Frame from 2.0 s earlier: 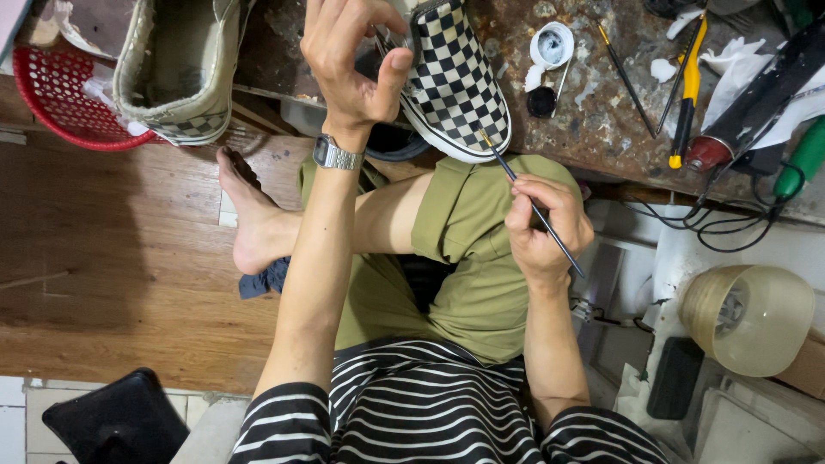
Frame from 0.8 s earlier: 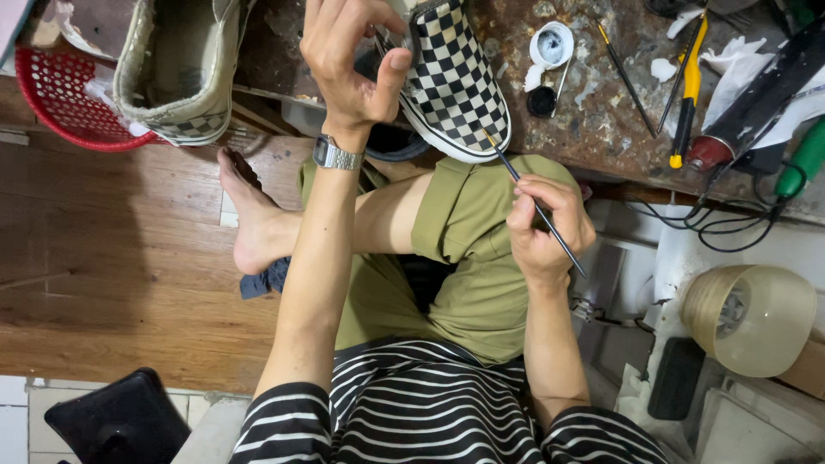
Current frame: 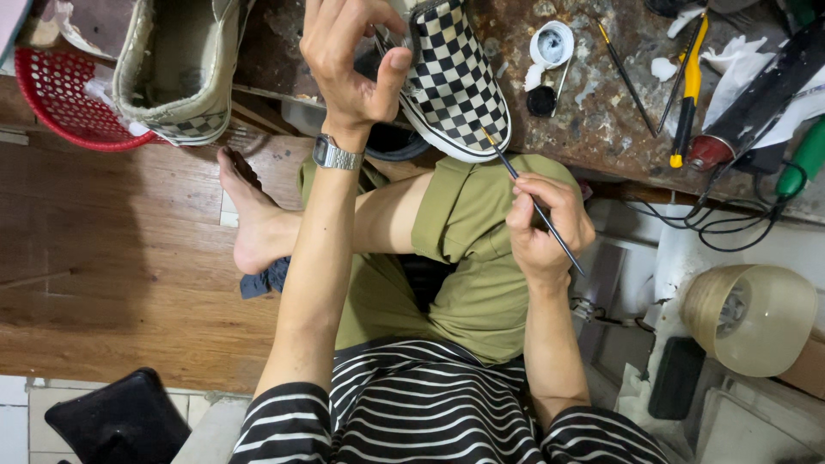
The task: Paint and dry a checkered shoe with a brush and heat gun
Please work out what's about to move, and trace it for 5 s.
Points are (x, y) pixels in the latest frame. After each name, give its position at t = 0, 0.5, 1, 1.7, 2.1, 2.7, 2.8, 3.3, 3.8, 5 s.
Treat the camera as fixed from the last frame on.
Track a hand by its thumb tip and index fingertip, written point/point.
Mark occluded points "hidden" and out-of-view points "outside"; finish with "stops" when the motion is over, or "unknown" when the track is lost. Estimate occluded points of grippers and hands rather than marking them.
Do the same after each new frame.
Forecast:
thin black-handled paintbrush: (534, 202) (535, 202) (534, 202) (537, 204) (534, 204) (645, 171) (671, 157) (670, 79) (654, 78) (594, 149)
small clear paint cup: (380, 49) (380, 49) (379, 47) (378, 49) (378, 48) (374, 52) (371, 52) (364, 53) (370, 49) (357, 55)
right hand: (531, 197)/(525, 192) (529, 195)/(526, 190) (529, 195)/(524, 190) (529, 198)/(526, 193) (530, 195)/(523, 192) (647, 167)/(649, 158) (651, 142)/(656, 118) (614, 94)/(597, 98) (602, 97)/(588, 102) (537, 141)/(520, 144)

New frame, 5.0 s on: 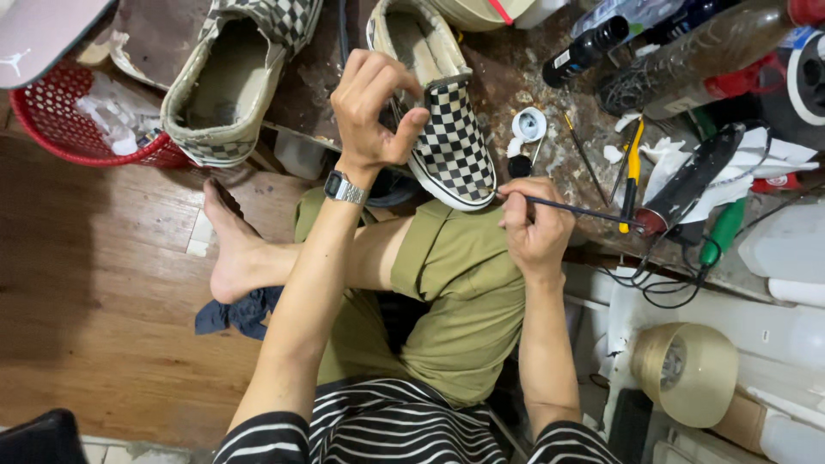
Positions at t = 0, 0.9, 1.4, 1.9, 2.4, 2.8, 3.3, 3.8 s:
thin black-handled paintbrush: (567, 208) (550, 206) (548, 204) (598, 217) (630, 218) (636, 228) (644, 236) (650, 246)
checkered slip-on shoe with green stuffing: (440, 103) (440, 103) (440, 103) (440, 103) (440, 103) (440, 103) (436, 98) (421, 110)
small clear paint cup: (393, 112) (395, 110) (395, 108) (396, 106) (393, 103) (383, 143) (371, 145) (371, 145)
left hand: (421, 118)/(416, 108) (421, 116)/(417, 107) (421, 116)/(418, 105) (422, 116)/(419, 108) (427, 108)/(419, 99) (440, 184)/(417, 171) (507, 212)/(431, 192) (469, 213)/(389, 198)
right hand: (523, 197)/(507, 198) (509, 192)/(502, 190) (508, 193)/(500, 190) (561, 200)/(543, 196) (594, 205)/(574, 194) (606, 212)/(583, 199) (612, 218)/(595, 204) (615, 222)/(600, 207)

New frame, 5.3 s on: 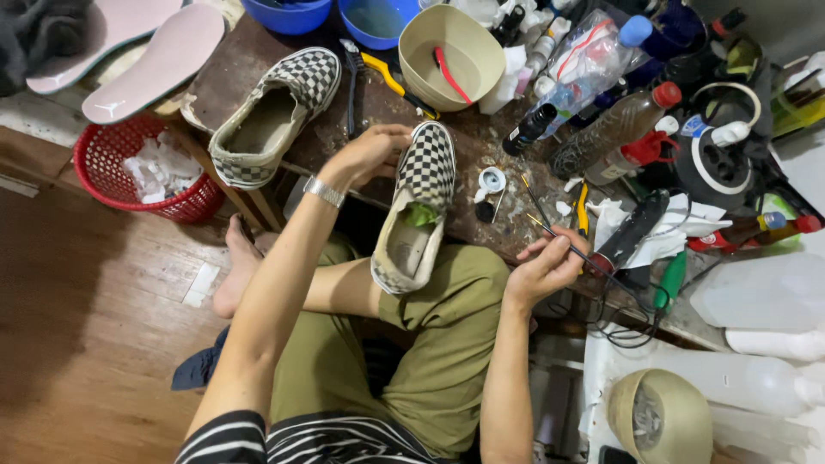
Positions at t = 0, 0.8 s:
thin black-handled paintbrush: (574, 250) (558, 218)
checkered slip-on shoe with green stuffing: (416, 209) (400, 199)
left hand: (415, 142)/(424, 139) (441, 148)/(447, 149)
right hand: (568, 244)/(555, 237) (560, 224)/(548, 218)

